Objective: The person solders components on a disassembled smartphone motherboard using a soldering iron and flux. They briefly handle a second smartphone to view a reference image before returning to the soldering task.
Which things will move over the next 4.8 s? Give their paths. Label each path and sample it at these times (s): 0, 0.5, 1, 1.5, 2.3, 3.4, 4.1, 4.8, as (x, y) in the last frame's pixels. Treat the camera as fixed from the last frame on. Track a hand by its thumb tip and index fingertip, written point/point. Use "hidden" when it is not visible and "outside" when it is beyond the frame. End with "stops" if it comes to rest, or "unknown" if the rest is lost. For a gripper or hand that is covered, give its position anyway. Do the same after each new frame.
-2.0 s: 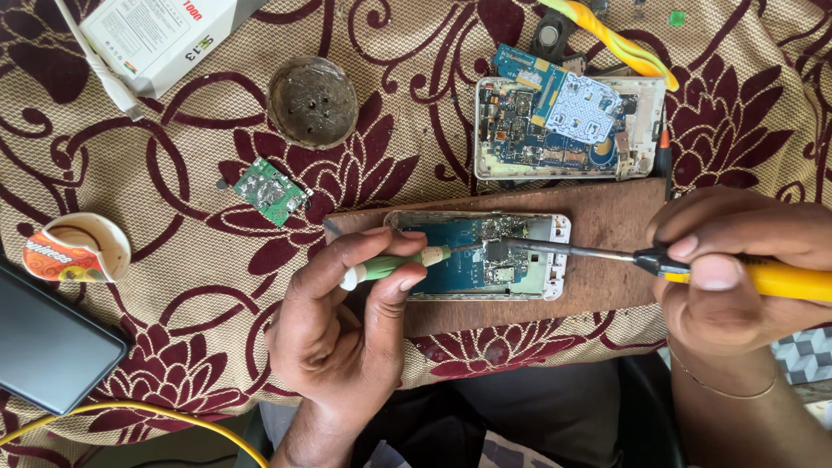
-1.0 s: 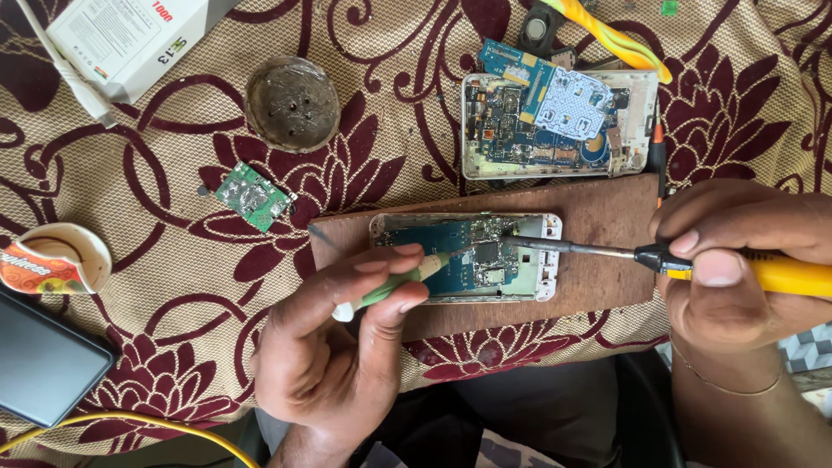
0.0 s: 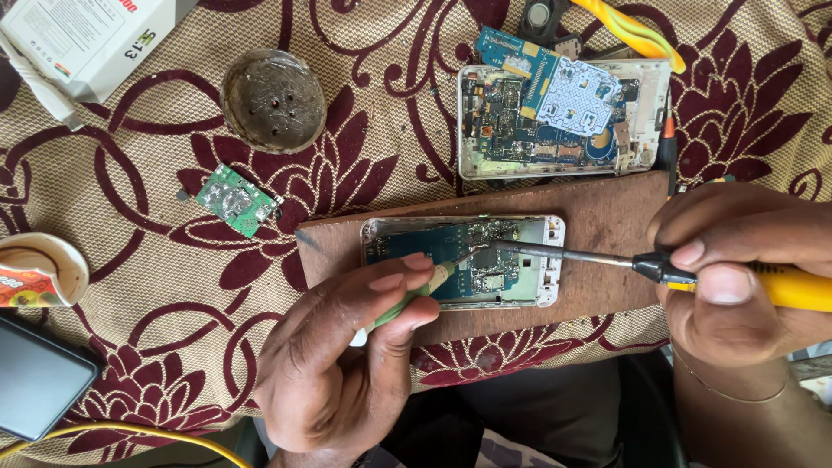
yellow soldering iron: (709, 277) (705, 271) (695, 269) (688, 258) (692, 260) (706, 280) (706, 268) (704, 240)
small green screwdriver: (411, 296) (409, 295) (381, 293) (394, 290) (388, 289) (378, 275) stops
left hand: (420, 306)/(388, 275) (419, 299)/(388, 271) (387, 307)/(341, 275) (408, 306)/(368, 277) (399, 297)/(360, 275) (397, 276)/(356, 259) (395, 280)/(357, 251) (401, 274)/(359, 250)
right hand: (713, 259)/(706, 243) (728, 257)/(714, 239) (717, 258)/(700, 236) (716, 238)/(702, 229) (715, 235)/(691, 220) (698, 262)/(686, 240) (704, 238)/(685, 224) (716, 223)/(699, 209)

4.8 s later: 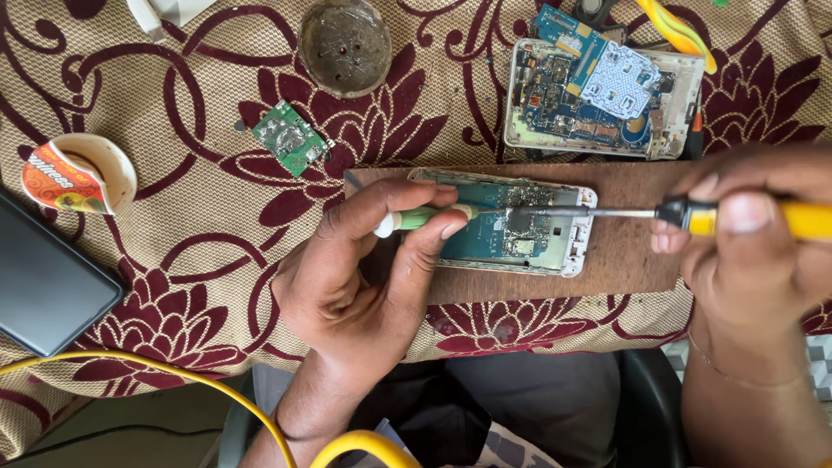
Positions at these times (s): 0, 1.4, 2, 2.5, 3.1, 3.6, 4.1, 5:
yellow soldering iron: (725, 218) (736, 248) (778, 140) outside outside outside outside outside
small green screwdriver: (429, 217) (431, 220) (422, 214) (408, 217) (404, 212) (400, 208) stops
round metal flux tin: (345, 47) (345, 47) (345, 47) (345, 47) (345, 47) (336, 36) (334, 36) (342, 68)
left hand: (449, 214)/(416, 183) (453, 219)/(425, 189) (446, 213)/(421, 182) (437, 222)/(408, 193) (438, 216)/(404, 190) (436, 214)/(406, 184) (430, 214)/(400, 184) (432, 213)/(397, 186)
right hand: (740, 199)/(722, 192) (799, 245)/(749, 238) outside/(768, 159) outside outside outside outside outside

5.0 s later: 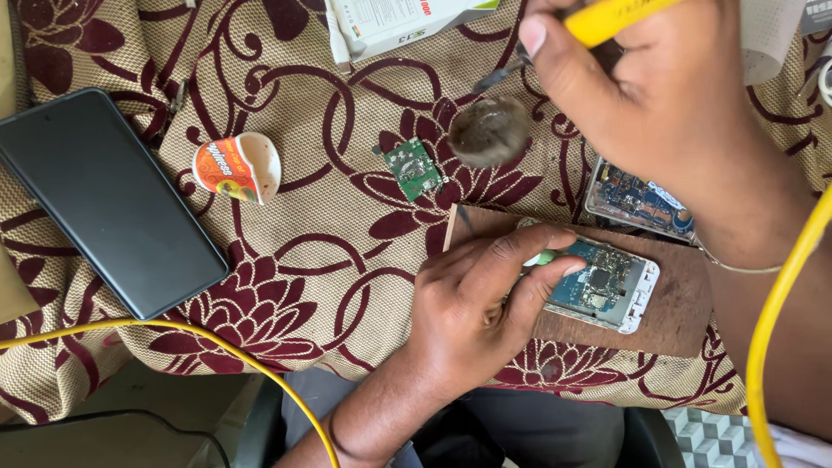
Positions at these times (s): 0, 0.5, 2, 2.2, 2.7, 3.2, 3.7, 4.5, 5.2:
yellow soldering iron: (591, 26) (645, 94) (733, 73) (696, 52) (829, 121) outside (825, 328) (788, 344) (777, 350)
small green screwdriver: (545, 256) (541, 260) (546, 257) (545, 257) (551, 259) (562, 264) (567, 268) stops
round metal flux tin: (490, 131) (500, 154) (549, 93) (547, 93) (561, 118) stops
right hand: (536, 40)/(540, 52) (554, 97)/(570, 102) (666, 72)/(668, 84) (661, 27)/(649, 59) outside outside outside/(826, 306) outside/(828, 335) (807, 344)/(823, 333)

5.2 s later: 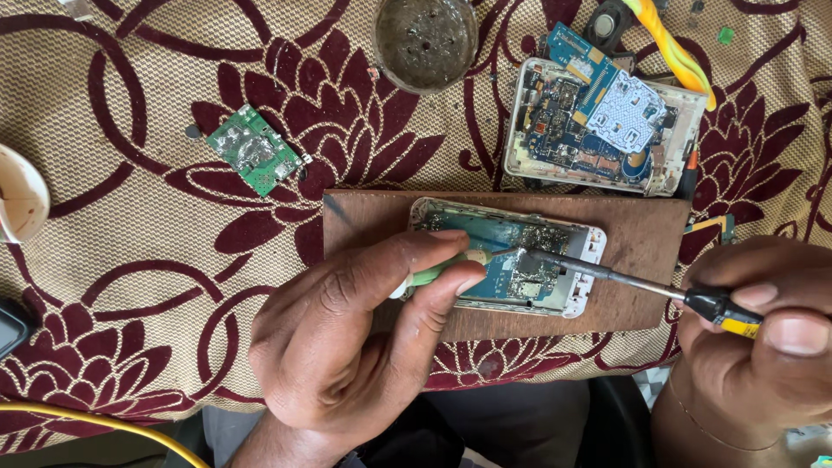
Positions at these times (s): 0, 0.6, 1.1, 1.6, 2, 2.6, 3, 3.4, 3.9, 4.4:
yellow soldering iron: (722, 309) (710, 340) (725, 290) (729, 318) (733, 319) (727, 327) (716, 343) (718, 346) (703, 359) (696, 380)
right hand: (756, 296)/(774, 287) (749, 362)/(750, 330) (776, 288)/(774, 282) (808, 332)/(776, 310) (803, 328)/(771, 304) (799, 346)/(756, 318) (767, 353)/(765, 332) (694, 325)/(763, 335) (757, 404)/(744, 355) (644, 351)/(689, 393)

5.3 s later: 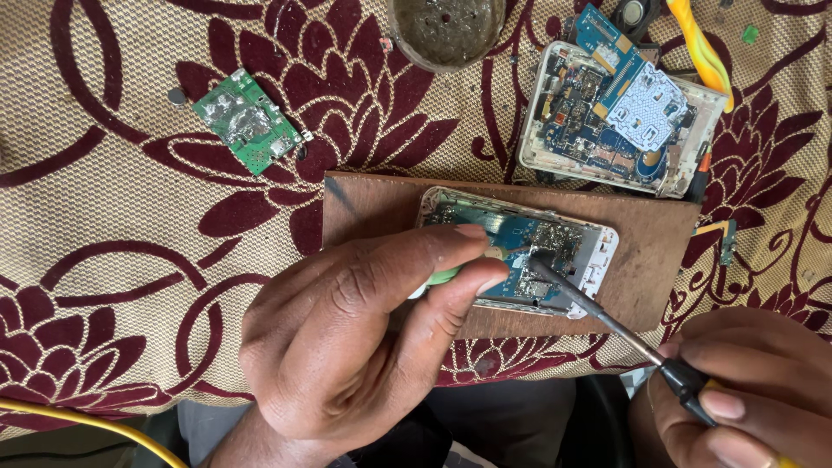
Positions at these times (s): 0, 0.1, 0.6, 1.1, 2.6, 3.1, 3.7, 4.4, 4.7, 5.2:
yellow soldering iron: (695, 390) (693, 395) (707, 383) (723, 393) outside (775, 445) (749, 392) (775, 464) (741, 454) (744, 399)
small green screwdriver: (450, 273) (451, 274) (455, 267) (471, 261) (477, 326) (478, 323) (484, 342) (474, 342) (482, 341) (491, 344)
left hand: (495, 272)/(452, 235) (491, 280)/(447, 243) (491, 264)/(450, 230) (486, 262)/(455, 225) (496, 297)/(476, 271) (498, 297)/(480, 261) (505, 310)/(483, 276) (494, 312)/(474, 278) (499, 311)/(479, 276) (508, 308)/(490, 280)
right hand: (677, 382)/(703, 394) (657, 373)/(696, 391) (758, 451)/(731, 386) (728, 425)/(726, 375) (711, 431)/(721, 403) (736, 394)/(722, 358) (714, 343)/(707, 331) (721, 409)/(724, 393) (685, 403)/(695, 394) (704, 365)/(707, 348)

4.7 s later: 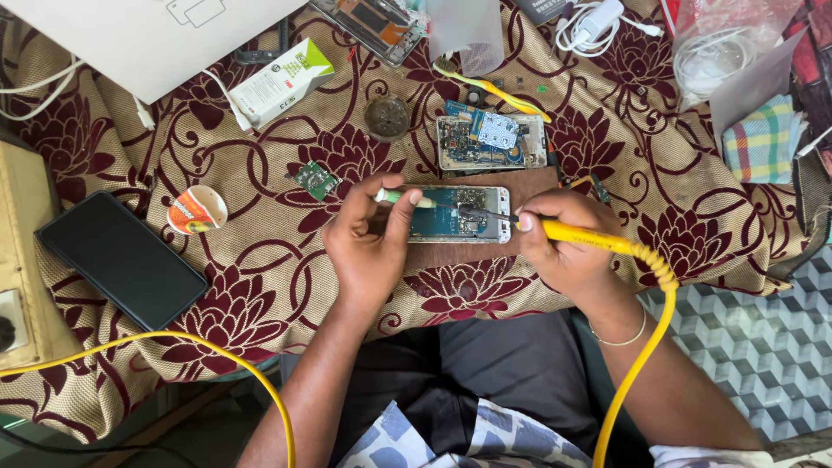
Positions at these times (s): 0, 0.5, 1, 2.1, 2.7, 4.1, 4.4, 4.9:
yellow soldering iron: (566, 231) (576, 218) (575, 213) (574, 217) (571, 223) (573, 240) (567, 246) (569, 248)
small green screwdriver: (403, 198) (406, 197) (407, 196) (404, 198) (404, 197) (321, 230) stops
black smartphone: (121, 261) (121, 261) (121, 261) (121, 261) (121, 261) (121, 261) (105, 253) (77, 249)
left hand: (414, 195)/(398, 180) (417, 192)/(402, 178) (418, 190)/(402, 177) (414, 190)/(399, 179) (415, 189)/(400, 177) (139, 371)/(118, 376) (159, 251)/(35, 272) (142, 259)/(13, 262)
right hand: (518, 212)/(528, 212) (539, 205)/(546, 202) (541, 199)/(546, 199) (539, 203)/(544, 201) (535, 205)/(542, 206) (531, 219)/(545, 211) (527, 226)/(540, 217) (529, 226)/(542, 219)

